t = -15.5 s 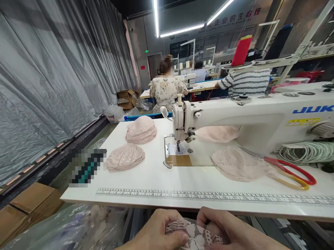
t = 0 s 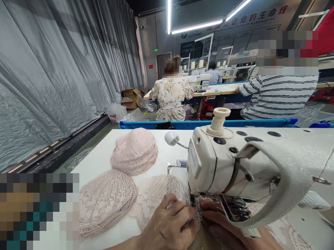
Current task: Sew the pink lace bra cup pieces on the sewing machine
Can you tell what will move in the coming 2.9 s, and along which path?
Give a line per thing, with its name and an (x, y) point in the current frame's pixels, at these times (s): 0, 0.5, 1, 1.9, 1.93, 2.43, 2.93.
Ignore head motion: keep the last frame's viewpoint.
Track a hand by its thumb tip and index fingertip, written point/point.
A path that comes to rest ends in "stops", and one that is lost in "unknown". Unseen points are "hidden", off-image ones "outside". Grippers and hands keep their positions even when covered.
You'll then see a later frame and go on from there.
left hand: (195, 219)/(196, 224) (195, 219)/(195, 224) (200, 230)/(198, 225) (201, 232)/(194, 233) (201, 231)/(193, 233) (202, 228)/(199, 229) (201, 230)/(200, 229)
right hand: (212, 221)/(203, 217) (214, 222)/(202, 214) (215, 222)/(202, 212) (213, 225)/(202, 215) (213, 225)/(203, 215) (214, 223)/(201, 212) (215, 227)/(201, 215)

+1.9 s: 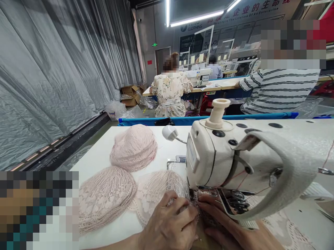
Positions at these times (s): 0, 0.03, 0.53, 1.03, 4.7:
left hand: (199, 224)/(192, 226) (199, 224)/(192, 226) (200, 221)/(197, 222) (200, 222)/(199, 222) (196, 218)/(197, 221)

